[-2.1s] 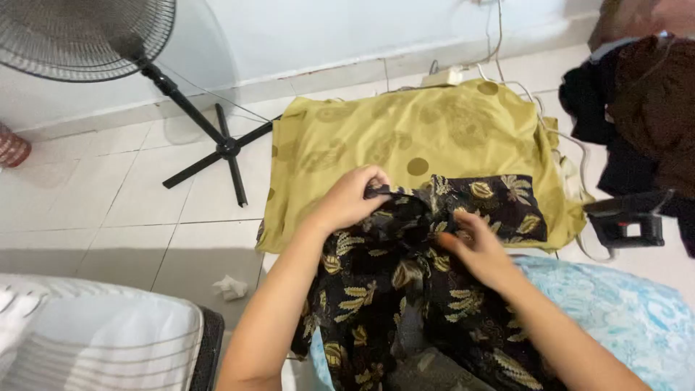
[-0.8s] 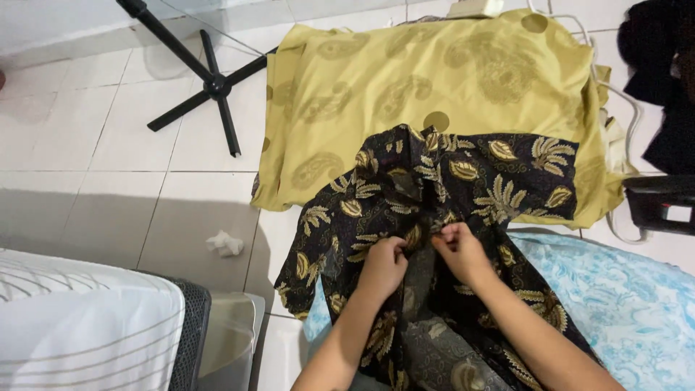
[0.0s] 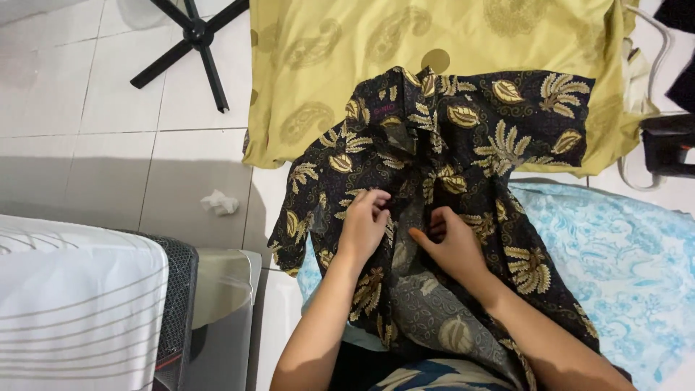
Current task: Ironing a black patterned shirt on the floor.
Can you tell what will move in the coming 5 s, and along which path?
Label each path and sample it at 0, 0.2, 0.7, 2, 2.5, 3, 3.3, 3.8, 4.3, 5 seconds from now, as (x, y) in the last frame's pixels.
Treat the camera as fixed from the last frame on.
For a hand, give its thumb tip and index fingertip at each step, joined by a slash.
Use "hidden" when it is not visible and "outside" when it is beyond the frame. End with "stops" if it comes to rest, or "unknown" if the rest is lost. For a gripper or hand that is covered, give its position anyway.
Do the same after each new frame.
left hand: (388, 212)/(388, 198) (405, 243)/(407, 237) (378, 245)/(382, 230) (388, 226)/(381, 219) (400, 205)/(401, 205) (416, 218)/(415, 212) (419, 223)/(419, 219) (412, 222)/(410, 223) (420, 219)/(417, 222) (428, 238)/(424, 242)
right hand: (413, 231)/(432, 219) (420, 222)/(431, 223) (446, 215)/(447, 213) (423, 225)/(423, 219) (426, 224)/(428, 225) (427, 228)/(430, 224) (429, 231)/(430, 228) (432, 227)/(432, 215) (434, 230)/(436, 215) (443, 240)/(449, 219)

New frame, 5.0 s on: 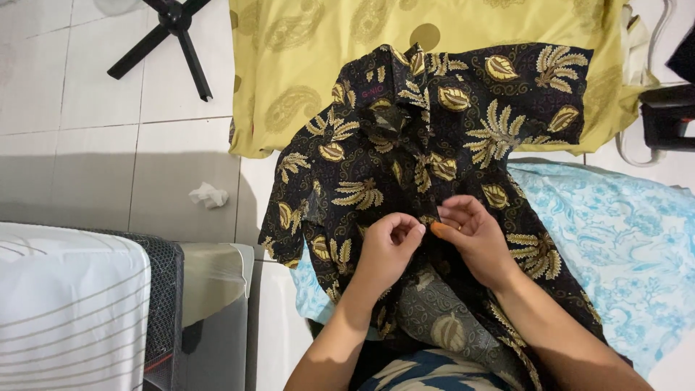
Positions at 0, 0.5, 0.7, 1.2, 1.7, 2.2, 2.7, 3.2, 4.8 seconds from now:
left hand: (423, 227)/(420, 231) (421, 228)/(415, 229) (423, 230)/(417, 230) (426, 233)/(420, 230) (422, 228)/(419, 226) (425, 227)/(422, 226) (420, 228)/(419, 226) (420, 227)/(416, 221) (304, 142)/(290, 142)
right hand: (440, 228)/(446, 206) (433, 232)/(445, 216) (434, 230)/(446, 216) (431, 232)/(445, 216) (437, 231)/(446, 216) (444, 229)/(457, 221) (434, 236)/(448, 221) (428, 235)/(440, 222) (487, 49)/(492, 42)

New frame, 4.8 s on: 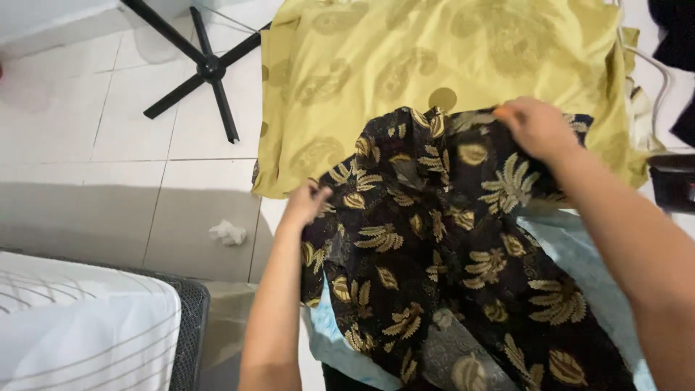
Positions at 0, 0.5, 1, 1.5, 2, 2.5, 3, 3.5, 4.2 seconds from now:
black and gold patterned shirt: (440, 255) (455, 252) (460, 129) (474, 151) (477, 148) (474, 149) (467, 157) stops
left hand: (325, 186)/(312, 185) (223, 154)/(230, 147) outside (440, 293)/(435, 247) (403, 265)/(400, 262) (432, 273)/(435, 258) (448, 262)/(445, 252) (451, 255)/(448, 251) (462, 251)/(462, 247)

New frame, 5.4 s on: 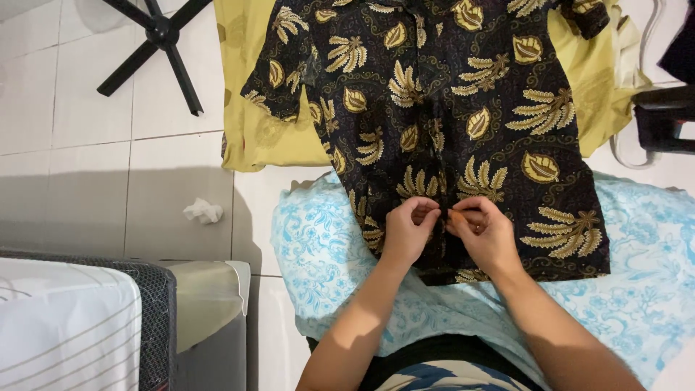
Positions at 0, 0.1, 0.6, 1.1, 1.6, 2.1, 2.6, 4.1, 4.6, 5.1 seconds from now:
black and gold patterned shirt: (443, 111) (443, 111) (443, 111) (443, 113) (445, 110) (441, 113) (457, 97) (449, 122) (455, 118) (456, 114)
left hand: (438, 211)/(435, 206) (437, 211)/(436, 206) (437, 212)/(435, 208) (434, 208)/(432, 207) (425, 213)/(418, 198) (373, 219)/(363, 210) (267, 265)/(262, 240) (346, 295)/(335, 266) (342, 287)/(321, 287) (322, 222)/(311, 219)
right hand: (450, 218)/(456, 210) (452, 217)/(457, 209) (444, 221)/(454, 210) (441, 220)/(451, 207) (476, 218)/(480, 204) (586, 276)/(595, 252) (666, 260)/(673, 260) (441, 228)/(447, 223) (481, 271)/(487, 260) (626, 186)/(644, 198)

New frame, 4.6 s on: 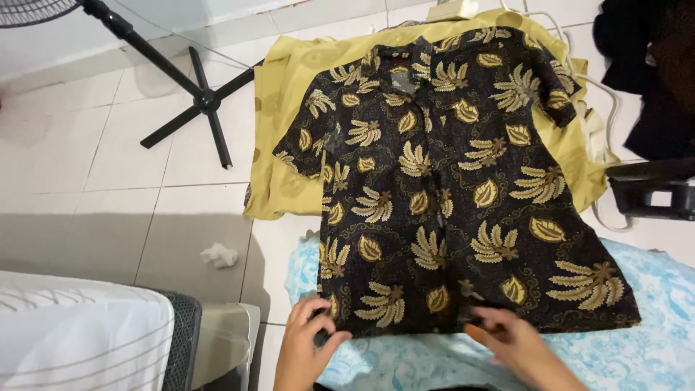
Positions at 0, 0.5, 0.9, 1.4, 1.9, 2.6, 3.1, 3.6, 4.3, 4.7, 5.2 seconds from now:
black and gold patterned shirt: (447, 187) (448, 184) (435, 224) (431, 225) (411, 215) (437, 185) (444, 182) (427, 198) (423, 212) (428, 197) (411, 214)
left hand: (346, 331)/(328, 330) (332, 269)/(321, 267) (276, 321)/(271, 308) (354, 164)/(354, 158) (421, 79)/(414, 91) (572, 75)/(551, 59) (553, 60)/(549, 59) (576, 81)/(576, 80) (503, 78)/(499, 80) (470, 106)/(471, 95) (367, 135)/(359, 123)
right hand: (476, 325)/(481, 316) (595, 252)/(613, 263) (615, 312)/(629, 304) (492, 206)/(502, 199) (510, 143)/(533, 134) (540, 134)/(564, 131) (538, 130)/(554, 126) (543, 147)/(547, 154) (527, 156)/(560, 157) (542, 158)/(578, 149) (406, 88)/(411, 103)

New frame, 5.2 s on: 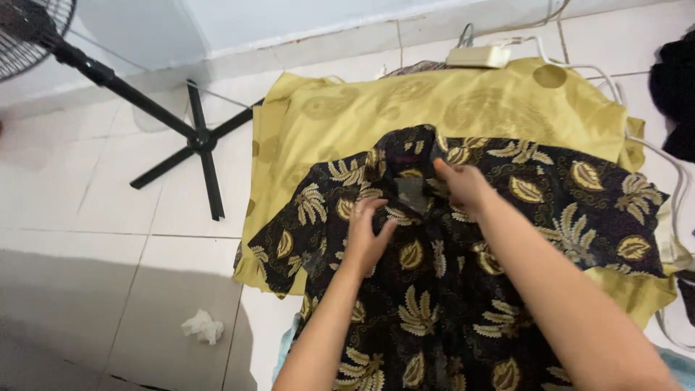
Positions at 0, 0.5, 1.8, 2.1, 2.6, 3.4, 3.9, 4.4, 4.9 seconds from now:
black and gold patterned shirt: (445, 328) (440, 333) (441, 336) (442, 338) (447, 336) (444, 334) (450, 341) (425, 339) (424, 340)
left hand: (392, 218)/(382, 202) (389, 226)/(383, 205) (364, 206)/(352, 183) (351, 200)/(345, 173) (283, 217)/(281, 221) (268, 207)/(259, 213) (257, 278)/(257, 280) (269, 284)/(251, 277) (260, 281)/(262, 284)
right hand: (439, 160)/(444, 172) (462, 166)/(478, 150) (458, 181)/(472, 182) (460, 178)/(475, 161) (469, 176)/(474, 163) (470, 178)/(475, 169) (431, 178)/(435, 166) (305, 279)/(304, 211) (304, 280)/(304, 210)

